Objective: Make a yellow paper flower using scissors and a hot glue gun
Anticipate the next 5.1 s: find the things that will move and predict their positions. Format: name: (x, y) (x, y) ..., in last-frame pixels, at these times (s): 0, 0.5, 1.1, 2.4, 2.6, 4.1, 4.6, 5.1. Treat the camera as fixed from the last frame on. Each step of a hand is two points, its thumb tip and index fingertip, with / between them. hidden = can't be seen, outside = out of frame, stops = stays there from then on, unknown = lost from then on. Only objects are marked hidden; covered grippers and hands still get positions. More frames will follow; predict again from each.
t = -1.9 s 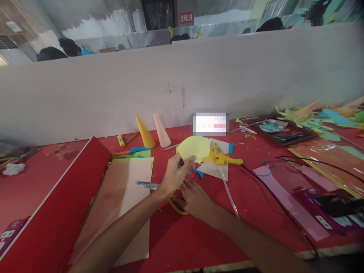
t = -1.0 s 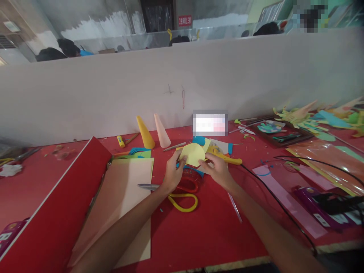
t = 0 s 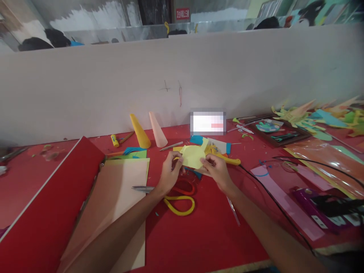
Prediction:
left hand: (183, 157)/(182, 160) (183, 156)/(185, 164) (183, 160)/(185, 157) (174, 154)/(175, 155) (176, 154)/(176, 157) (182, 159)/(187, 160) (187, 159)/(184, 161) (192, 164)/(189, 166)
right hand: (200, 158)/(207, 166) (212, 150)/(203, 151) (195, 165)/(195, 166) (207, 155)/(210, 161) (209, 153)/(211, 158) (200, 160)/(198, 159) (196, 162)/(197, 157) (205, 158)/(202, 154)

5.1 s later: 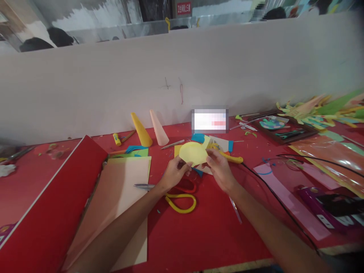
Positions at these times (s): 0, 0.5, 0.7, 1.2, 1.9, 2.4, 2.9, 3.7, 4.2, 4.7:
pale yellow paper flower cutout: (193, 154) (194, 156) (194, 155) (191, 158) (182, 149) (183, 148) (180, 148) (167, 132) (167, 132) (175, 135)
scissors with yellow and red handles: (171, 192) (171, 192) (171, 192) (171, 192) (169, 192) (170, 190) (186, 173) (204, 169) (196, 176) (197, 175)
left hand: (193, 162)/(190, 165) (195, 163)/(188, 174) (192, 160)/(187, 173) (191, 160)/(189, 161) (183, 148)/(181, 152) (183, 148)/(181, 148) (180, 147)/(176, 150) (175, 140)/(167, 139) (175, 139)/(167, 138) (179, 141)/(175, 148)
right hand: (206, 156)/(203, 152) (195, 163)/(195, 164) (196, 161)/(198, 165) (196, 162)/(199, 170) (178, 198)/(179, 185) (181, 189)/(178, 187) (184, 177)/(183, 172) (200, 168)/(187, 175) (187, 184)/(187, 180) (188, 179)/(191, 181)

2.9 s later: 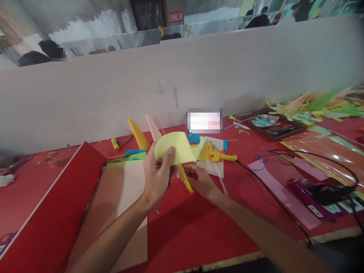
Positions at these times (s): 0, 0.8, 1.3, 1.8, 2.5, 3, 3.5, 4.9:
pale yellow paper flower cutout: (174, 148) (162, 134) (161, 134) (169, 137) (170, 137) (170, 139) (172, 139) (176, 143)
scissors with yellow and red handles: (182, 172) (198, 167) (191, 175) (192, 174) (193, 173) (193, 173) (195, 171) hidden
left hand: (174, 147)/(171, 150) (169, 141)/(163, 141) (170, 140)/(162, 140) (173, 142)/(170, 148) (175, 143)/(173, 151) (176, 144)/(174, 153) (169, 141)/(165, 147) (180, 147)/(176, 150)
right hand: (181, 176)/(180, 172) (195, 167)/(184, 175) (183, 182)/(184, 180) (184, 178)/(188, 180) (186, 177)/(190, 181) (187, 176)/(191, 182) (189, 174)/(193, 182) unknown

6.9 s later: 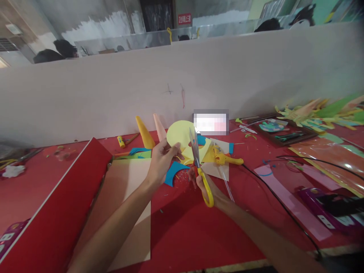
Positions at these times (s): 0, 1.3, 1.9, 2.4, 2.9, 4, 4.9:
left hand: (182, 142)/(178, 148) (186, 147)/(182, 149) (187, 147)/(183, 149) (181, 143)/(176, 146) (178, 141)/(176, 144) (179, 142)/(172, 142) (184, 146)/(178, 143)

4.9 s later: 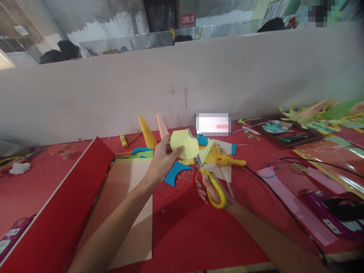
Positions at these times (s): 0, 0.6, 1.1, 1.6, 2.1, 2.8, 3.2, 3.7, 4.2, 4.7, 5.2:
pale yellow paper flower cutout: (184, 144) (184, 144) (195, 157) (201, 161) (189, 151) (200, 158) (198, 162) (196, 161) (190, 156) (195, 159) (195, 158)
scissors with yellow and red handles: (203, 172) (204, 173) (216, 167) (192, 190) (182, 192) stops
left hand: (187, 146)/(181, 143) (187, 145)/(182, 145) (197, 158)/(196, 156) (192, 162)/(199, 163) (187, 151)/(185, 153) (196, 162)/(194, 160) (202, 171)/(196, 147) (192, 157)/(195, 157) (191, 158)/(190, 157) (193, 159)/(190, 158) (184, 155)/(174, 146)
right hand: (204, 174)/(200, 187) (197, 177)/(198, 190) (199, 170)/(199, 181) (185, 186)/(188, 182) (190, 180)/(188, 177) (209, 154)/(207, 161) (201, 164)/(200, 155) (202, 161)/(200, 158) (198, 165)/(197, 161) (206, 159)/(204, 160) (210, 155)/(208, 145)

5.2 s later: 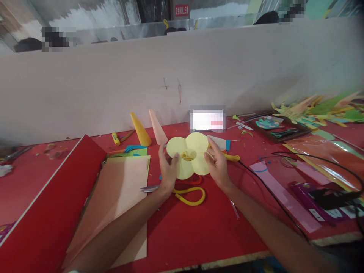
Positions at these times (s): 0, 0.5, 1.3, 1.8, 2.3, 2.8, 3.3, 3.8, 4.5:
left hand: (177, 152)/(167, 144) (184, 157)/(180, 145) stops
right hand: (204, 152)/(202, 142) (207, 154)/(203, 144) (209, 154)/(205, 143) (210, 152)/(205, 142) (206, 153)/(200, 144) (191, 168)/(192, 149) (203, 156)/(205, 140) (199, 155)/(199, 147) (193, 160)/(192, 157)

